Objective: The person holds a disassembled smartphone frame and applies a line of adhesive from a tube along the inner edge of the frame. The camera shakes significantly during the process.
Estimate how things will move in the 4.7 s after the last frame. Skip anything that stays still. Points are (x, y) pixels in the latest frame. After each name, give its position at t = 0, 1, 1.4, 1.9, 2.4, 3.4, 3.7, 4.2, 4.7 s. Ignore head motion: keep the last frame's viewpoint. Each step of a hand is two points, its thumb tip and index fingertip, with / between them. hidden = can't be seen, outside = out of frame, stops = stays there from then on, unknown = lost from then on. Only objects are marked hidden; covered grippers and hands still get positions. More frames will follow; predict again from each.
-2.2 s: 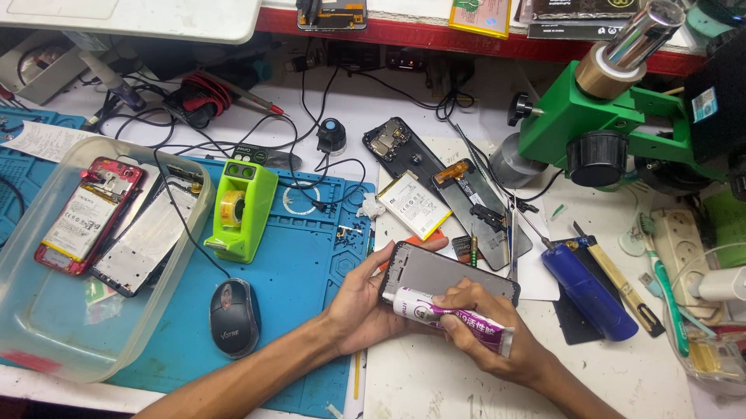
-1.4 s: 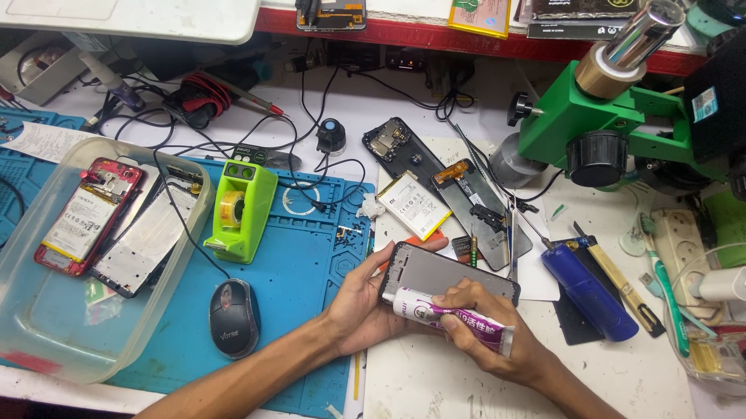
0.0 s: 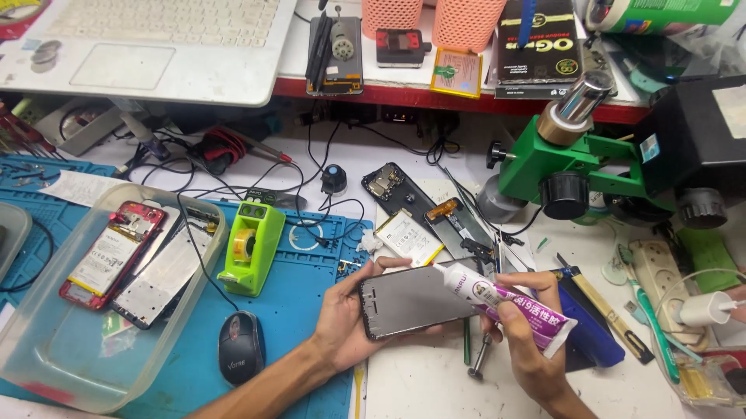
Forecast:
gray smartphone frame with black rim: (424, 299) (399, 332) stops
white and purple glue tube: (506, 304) (481, 306) (487, 293) (467, 303) (465, 302) (463, 304) stops
left hand: (374, 261)/(406, 263) (385, 271)/(441, 301) (384, 275)/(436, 292) (389, 274)/(439, 298) (389, 271)/(439, 297) (392, 274)/(436, 299) stops
right hand: (503, 306)/(504, 285) (478, 316)/(481, 294) (487, 304)/(489, 288) (469, 316)/(467, 292) (469, 312)/(467, 293) (467, 315)/(465, 295) (465, 318)/(462, 297) stops

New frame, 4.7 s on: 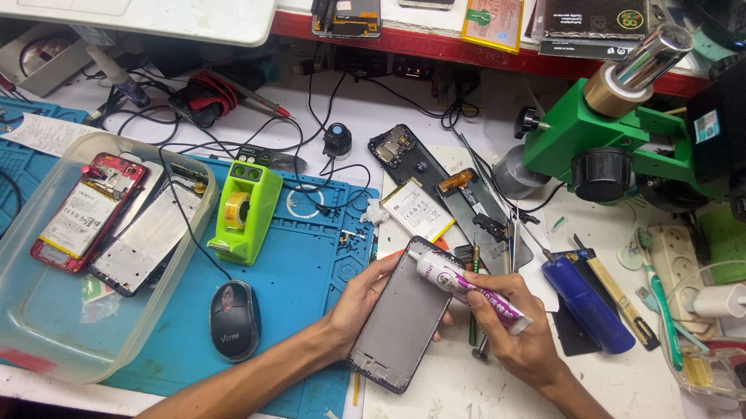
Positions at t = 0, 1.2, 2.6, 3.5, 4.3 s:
white and purple glue tube: (471, 291) (466, 296) (461, 305) stops
left hand: (400, 250)/(451, 284) (397, 253)/(447, 277) (394, 255)/(441, 274) (394, 254)/(439, 273) (392, 254)/(439, 280)
right hand: (474, 302)/(472, 280) (471, 305)/(467, 285) (463, 316)/(460, 295) stops

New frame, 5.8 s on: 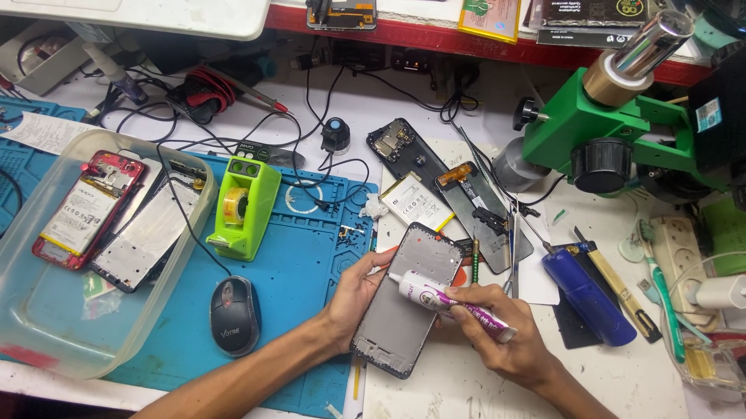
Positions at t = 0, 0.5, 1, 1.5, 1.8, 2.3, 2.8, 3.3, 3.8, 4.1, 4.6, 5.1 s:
gray smartphone frame with black rim: (407, 300) (410, 299) (408, 297) (410, 295) (411, 294) (412, 293) (413, 291) (414, 288) stops

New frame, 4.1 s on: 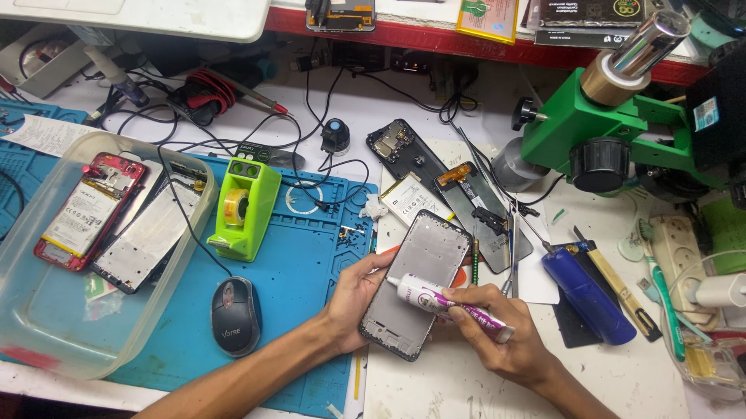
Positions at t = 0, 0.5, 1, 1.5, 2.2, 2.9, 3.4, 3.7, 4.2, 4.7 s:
left hand: (390, 252)/(425, 269) (390, 254)/(427, 267) (388, 254)/(428, 272) (391, 253)/(428, 269) (390, 248)/(429, 260) (388, 253)/(425, 267) (386, 255)/(426, 274) (386, 254)/(426, 272) (386, 253)/(427, 269) (397, 250)/(445, 266)

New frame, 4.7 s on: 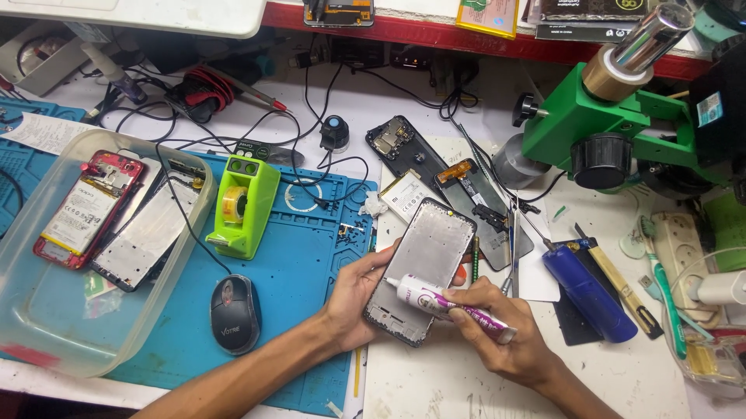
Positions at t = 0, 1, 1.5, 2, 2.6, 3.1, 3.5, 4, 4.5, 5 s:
white and purple glue tube: (453, 307) (450, 308) (451, 308) (449, 309) (450, 309) (448, 312) (446, 316) (443, 321) (440, 325) (439, 328)
left hand: (396, 248)/(444, 264) (389, 253)/(432, 266) (391, 255)/(433, 265) (390, 254)/(433, 263) (390, 253)/(432, 265) (390, 254)/(435, 269) (391, 255)/(435, 266) (389, 254)/(430, 270) stops
right hand: (456, 318)/(448, 296) (453, 320)/(445, 299) (454, 319)/(447, 298) (452, 320)/(445, 299) (452, 320)/(445, 299) (450, 324)/(443, 302) (449, 325)/(440, 305) (446, 332)/(438, 308) (445, 336)/(435, 314) (445, 340)/(432, 317)

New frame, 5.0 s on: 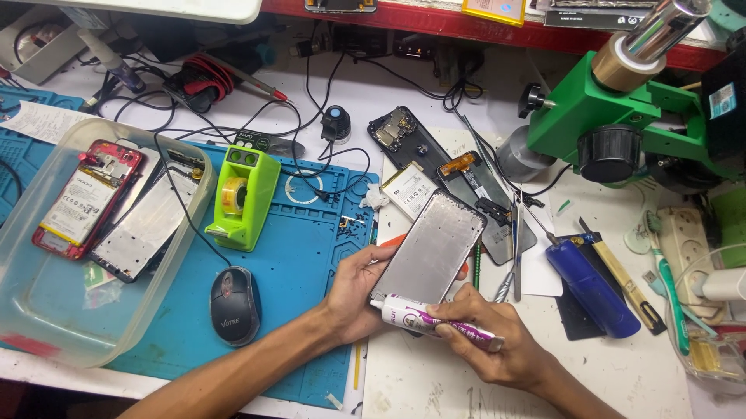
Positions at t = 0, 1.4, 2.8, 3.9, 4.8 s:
white and purple glue tube: (439, 322) (443, 314) (453, 301) (561, 236) (476, 269)
left hand: (392, 249)/(427, 264) (390, 249)/(432, 265) (391, 247)/(436, 260) (402, 234)/(460, 247) (379, 220)/(432, 215)
right hand: (446, 334)/(433, 311) (448, 326)/(438, 302) (453, 312)/(447, 291) (580, 235)/(571, 233) (478, 283)/(475, 260)

